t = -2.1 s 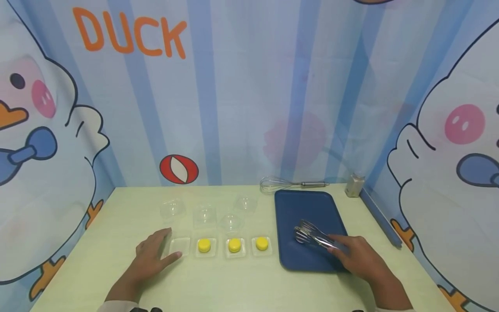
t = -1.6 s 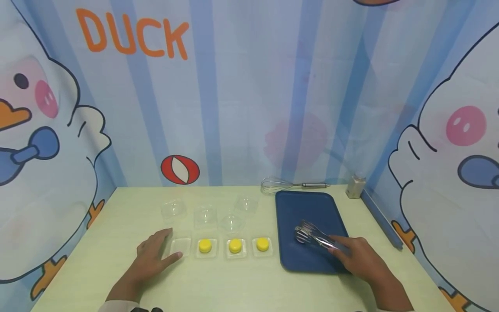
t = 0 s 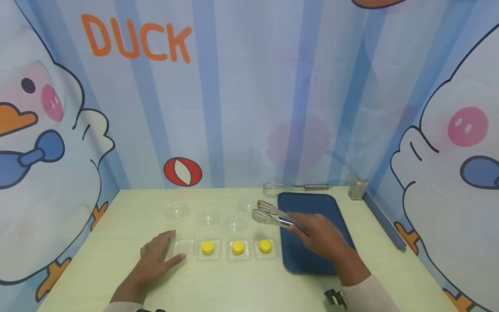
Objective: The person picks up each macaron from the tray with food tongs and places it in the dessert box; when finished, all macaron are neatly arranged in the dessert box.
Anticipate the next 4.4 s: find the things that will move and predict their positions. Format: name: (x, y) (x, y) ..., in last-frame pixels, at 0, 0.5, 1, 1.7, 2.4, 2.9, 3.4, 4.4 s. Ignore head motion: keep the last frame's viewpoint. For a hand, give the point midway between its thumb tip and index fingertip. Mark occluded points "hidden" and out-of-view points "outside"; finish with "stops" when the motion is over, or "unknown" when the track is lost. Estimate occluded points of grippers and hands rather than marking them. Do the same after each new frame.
metal food tongs: (285, 221) (260, 224) (237, 230) (208, 238) (203, 241) (202, 243) (209, 238) (269, 227)
pink macaron: (261, 214) (236, 216) (214, 223) (185, 236) (181, 242) (181, 244) stops
right hand: (283, 217) (261, 219) (239, 225) (212, 233) (208, 236) (208, 238) (213, 233) (270, 223)

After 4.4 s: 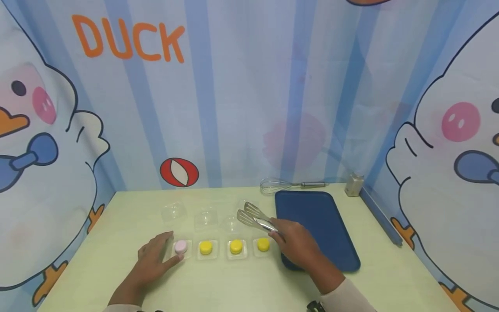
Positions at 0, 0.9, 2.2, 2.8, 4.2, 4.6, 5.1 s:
metal food tongs: (267, 226) (321, 221) (361, 227) (362, 229) (367, 235) stops
left hand: (183, 237) (183, 236) (183, 236) (183, 236) (208, 210) (221, 203) (231, 199)
right hand: (268, 221) (316, 216) (352, 222) (352, 224) (296, 206) (273, 207) (259, 202)

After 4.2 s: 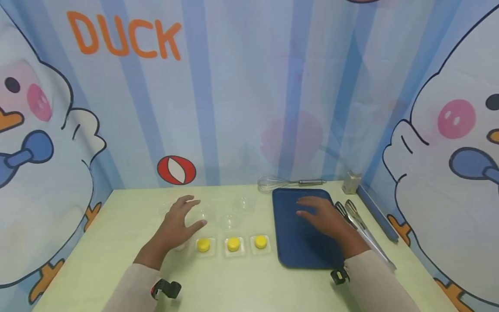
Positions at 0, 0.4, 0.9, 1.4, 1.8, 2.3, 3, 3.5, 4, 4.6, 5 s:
clear plastic dome lid: (244, 204) (244, 204) (244, 204) (244, 204) (244, 202) (247, 197) (249, 203) (253, 207) (258, 210) (259, 216) (261, 225)
left hand: (206, 207) (219, 201) (229, 197) (235, 194) (239, 194) (239, 191) (240, 192) (243, 196) (248, 207) (251, 212) (254, 220)
right hand: (293, 204) (270, 205) (256, 200) (250, 200) (249, 201) (254, 193) (257, 195) (259, 198) (263, 201) (264, 214) (265, 220)

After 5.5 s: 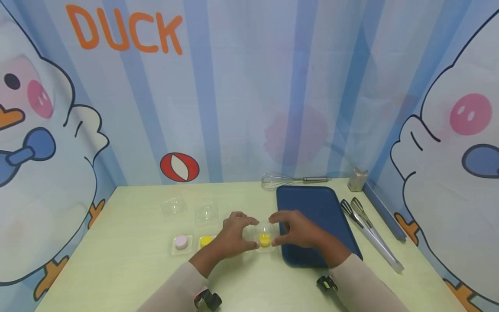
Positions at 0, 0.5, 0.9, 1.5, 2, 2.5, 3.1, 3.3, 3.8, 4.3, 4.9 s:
left hand: (257, 228) (258, 230) (257, 231) (257, 233) (257, 234) (257, 233) (243, 221) (237, 215) (225, 210) stops
right hand: (268, 227) (268, 229) (268, 229) (269, 231) (268, 231) (269, 231) (262, 222) (259, 217) (252, 209) (248, 207) (245, 209)

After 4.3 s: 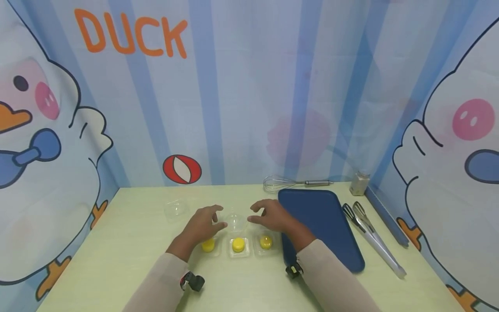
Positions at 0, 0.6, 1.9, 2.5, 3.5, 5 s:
clear plastic dome lid: (235, 223) (236, 222) (237, 212) (239, 216) (240, 219) (240, 239)
left hand: (227, 213) (228, 214) (229, 204) (229, 207) (233, 216) (235, 233)
right hand: (249, 210) (246, 211) (246, 202) (248, 206) (246, 212) (248, 232)

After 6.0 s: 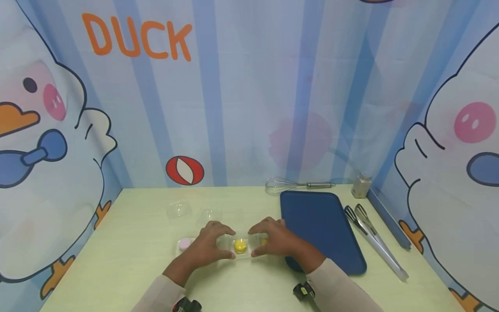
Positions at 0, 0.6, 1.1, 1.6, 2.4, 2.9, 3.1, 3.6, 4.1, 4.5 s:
left hand: (236, 239) (235, 240) (235, 240) (235, 238) (218, 216) (209, 214) (207, 212) stops
right hand: (250, 237) (249, 237) (249, 237) (249, 236) (242, 222) (235, 216) (232, 215) (225, 214) (221, 214) (220, 214)

